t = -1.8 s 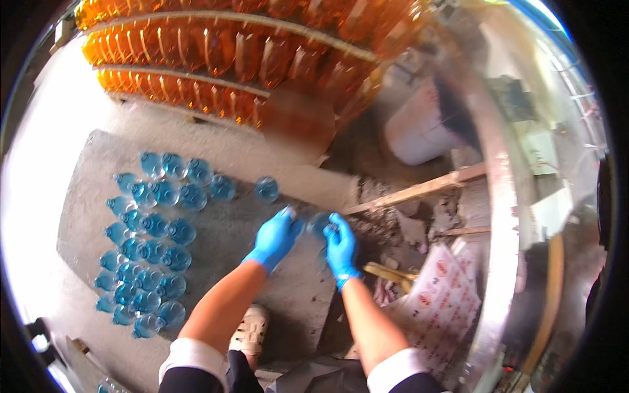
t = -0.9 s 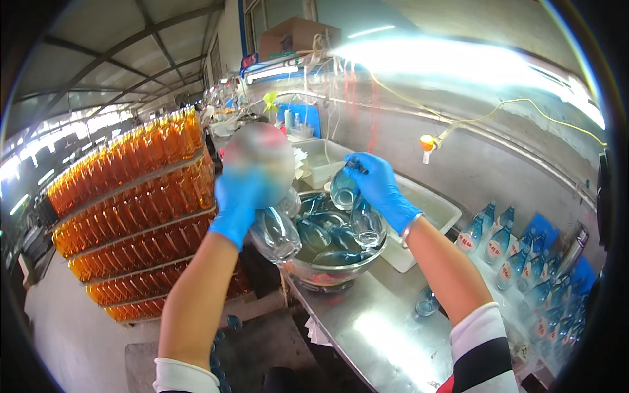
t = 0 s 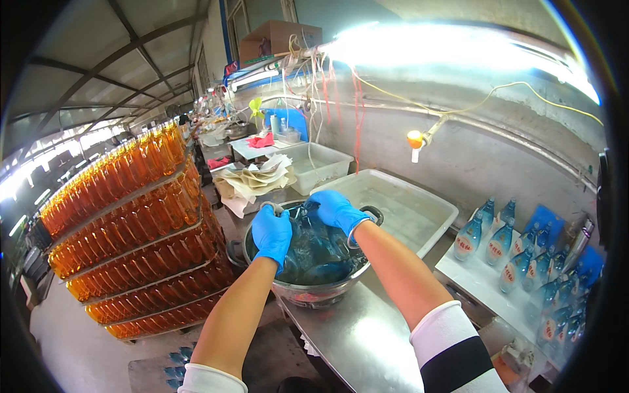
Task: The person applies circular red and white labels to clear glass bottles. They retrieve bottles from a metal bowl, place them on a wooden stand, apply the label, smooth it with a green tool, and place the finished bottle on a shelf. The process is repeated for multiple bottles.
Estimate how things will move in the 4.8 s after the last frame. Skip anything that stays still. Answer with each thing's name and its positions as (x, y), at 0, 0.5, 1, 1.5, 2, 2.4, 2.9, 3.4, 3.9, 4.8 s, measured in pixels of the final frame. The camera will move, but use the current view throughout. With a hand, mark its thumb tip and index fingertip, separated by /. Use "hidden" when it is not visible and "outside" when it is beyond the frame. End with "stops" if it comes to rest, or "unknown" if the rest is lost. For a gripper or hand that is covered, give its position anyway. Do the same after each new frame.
bunch of blue glass bottles: (294, 252) (309, 253) (291, 245) (291, 245) hidden hidden hidden hidden hidden hidden
blue teardrop glass bottle: (429, 309) (429, 309) (429, 309) (429, 309) (429, 309) (428, 294) (458, 311) (497, 372) (501, 379) (501, 379)
left hand: (286, 212)/(280, 214) (291, 220)/(290, 217) (260, 211)/(262, 212) (259, 217)/(252, 216) (385, 276)/(383, 266) (440, 304)/(419, 279) (469, 312)/(448, 296) (515, 371)/(502, 349) (297, 200)/(286, 199) (312, 218)/(308, 207)
right hand: (311, 211)/(308, 204) (330, 222)/(327, 206) (432, 248)/(425, 226) (516, 391)/(522, 372) outside outside unknown

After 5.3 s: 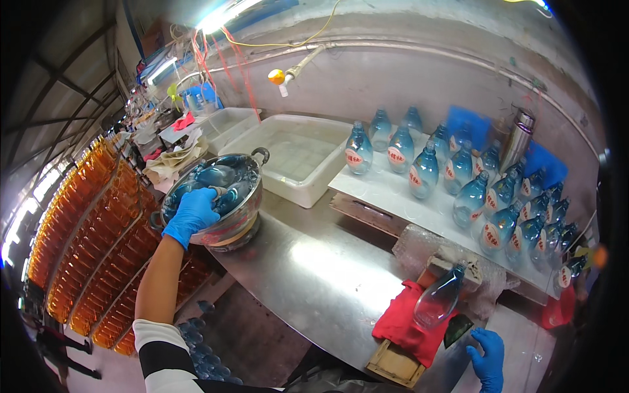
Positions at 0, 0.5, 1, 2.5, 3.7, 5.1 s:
green squeegee: (456, 329) (456, 329) (456, 329) hidden hidden (560, 310)
translucent white cover sheet: (519, 352) (519, 352) (519, 352) (505, 366) hidden hidden
left hand: (215, 213)/(222, 193) (222, 198)/(218, 187) (237, 191)/(235, 191) (440, 336)/(465, 310) (449, 307)/(460, 292) (409, 302)/(426, 294)
right hand: (468, 352)/(475, 336) (468, 348)/(474, 332) (474, 348)/(480, 333) outside unknown

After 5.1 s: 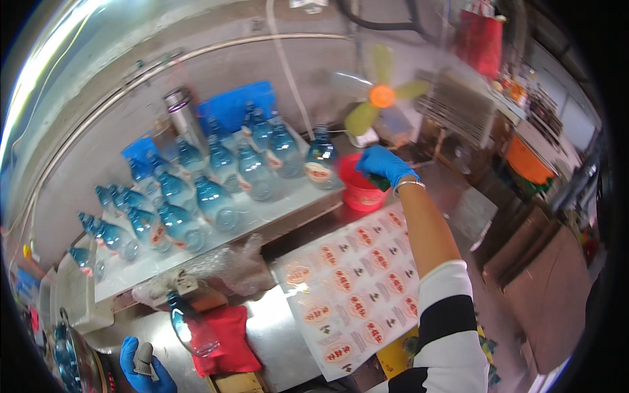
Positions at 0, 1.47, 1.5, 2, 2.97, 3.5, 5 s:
green squeegee: (378, 180) (472, 301) (474, 297) (478, 300) hidden hidden hidden
left hand: (148, 357)/(145, 344) (223, 352)/(181, 316) (222, 353)/(181, 317) (222, 357)/(181, 321) (220, 358)/(186, 321) (219, 357)/(186, 321) (190, 316)/(197, 311)
right hand: (362, 172)/(363, 172) (468, 282)/(465, 289) (470, 282)/(467, 288) (473, 282)/(465, 281) (448, 288)/(448, 283) (462, 288)/(458, 293) (209, 357)/(229, 340)

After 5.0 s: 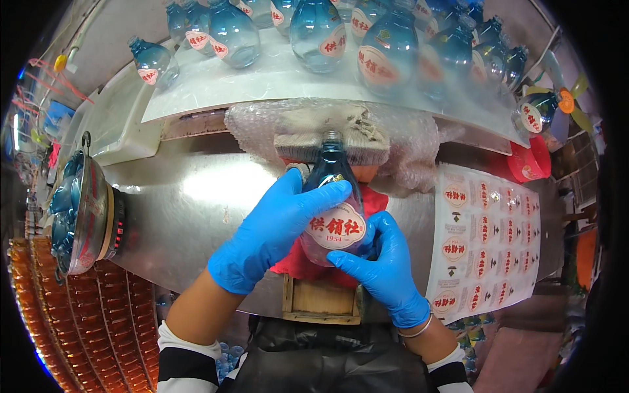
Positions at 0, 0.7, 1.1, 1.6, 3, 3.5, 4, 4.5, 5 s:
green squeegee: hidden (375, 280) (376, 283) (376, 282) (370, 266) (320, 278) (344, 282) (384, 267) (340, 281)
round red and white label: (337, 227) (330, 215) (334, 210) (333, 208) (337, 208) (355, 211) (334, 213) (329, 222) (330, 226)
left hand: (336, 185)/(334, 178) (310, 167)/(334, 163) (324, 192)/(326, 168) (321, 243)/(307, 176) (322, 240)/(307, 178) (336, 253)/(293, 179) (328, 260)/(294, 180) (308, 218)/(316, 172) (347, 169)/(350, 182)
right hand: (328, 258)/(365, 240) (350, 239)/(366, 236) (349, 244)/(366, 238) (353, 239)/(366, 237) (386, 253)/(389, 258) (327, 302)/(317, 294) (347, 301)/(329, 303) (382, 286)/(372, 287) (360, 290)/(340, 288)

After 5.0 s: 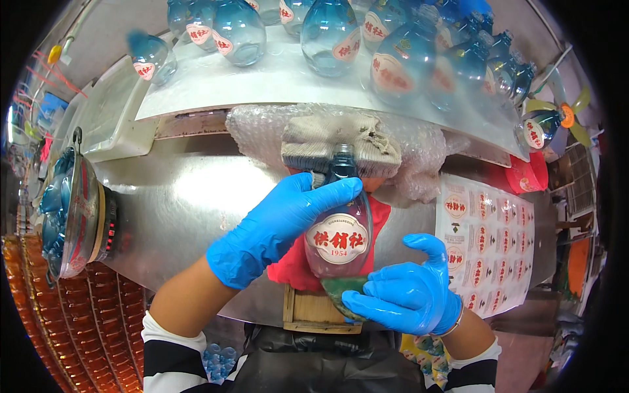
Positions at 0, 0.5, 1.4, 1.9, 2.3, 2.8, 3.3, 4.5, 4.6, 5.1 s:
blue teardrop glass bottle: (339, 224) (343, 226) (345, 222) (344, 221) (345, 220) (344, 220) (343, 220) (351, 217) (347, 218) (339, 219)
green squeegee: (346, 295) (364, 180) (390, 279) (387, 281) (384, 279) (385, 281) (391, 283) (390, 245) (376, 241) (425, 234)
round red and white label: (337, 239) (345, 242) (349, 242) (346, 240) (348, 239) (348, 240) (346, 234) (355, 230) (349, 230) (343, 232)
left hand: (357, 182)/(358, 193) (333, 227)/(328, 186) (322, 234)/(327, 185) (325, 233)/(325, 185) (321, 224)/(323, 182) (319, 220)/(324, 184) (315, 224)/(316, 180) (326, 275)/(329, 238) (333, 276)/(332, 227) (336, 274)/(332, 213)
right hand: (365, 303)/(347, 303) (356, 183)/(359, 157) (367, 232)/(380, 234) (359, 244)/(379, 235) (365, 230)/(376, 236) (366, 233)/(377, 237) (379, 221)/(381, 231) (405, 262)/(398, 256) (404, 262)/(391, 263) (428, 243)/(431, 228)

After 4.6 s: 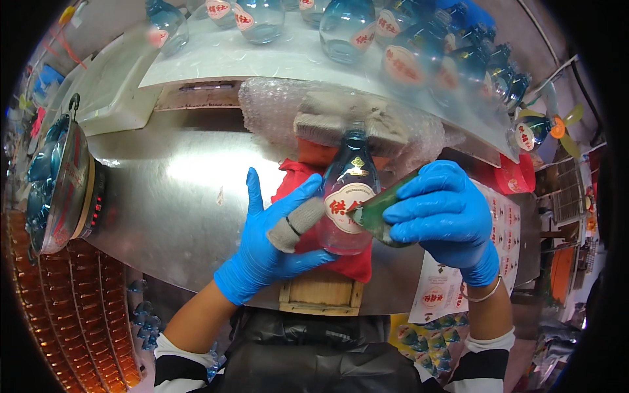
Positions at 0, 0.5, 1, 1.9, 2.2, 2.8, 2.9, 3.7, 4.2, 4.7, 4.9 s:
green squeegee: (383, 213) (424, 215) (396, 243) (384, 213) (390, 210) (395, 228) (414, 219) (379, 254) (377, 256) (411, 164) (445, 169)
round red and white label: (352, 207) (346, 208) (338, 212) (345, 209) (350, 209) (348, 203) (353, 204) (344, 200) (337, 200) (349, 209) (361, 219)
left hand: (332, 254)/(336, 202) (336, 252)/(338, 186) (344, 264)/(327, 176) (356, 259)/(321, 189) (356, 259)/(322, 188) (346, 248)/(314, 177) (344, 246)/(316, 175) (321, 246)/(326, 216) (321, 247)/(309, 202) (330, 143)/(348, 127) (320, 141)/(334, 120)
right hand: (409, 237)/(400, 232) (426, 224)/(430, 208) (382, 188)/(388, 211) (394, 189)/(405, 185) (391, 181)/(403, 182) (403, 206)/(412, 208) (412, 212)/(426, 208) (387, 234)/(395, 238) (392, 235)/(394, 240) (421, 133)/(420, 133) (438, 127)/(417, 134)

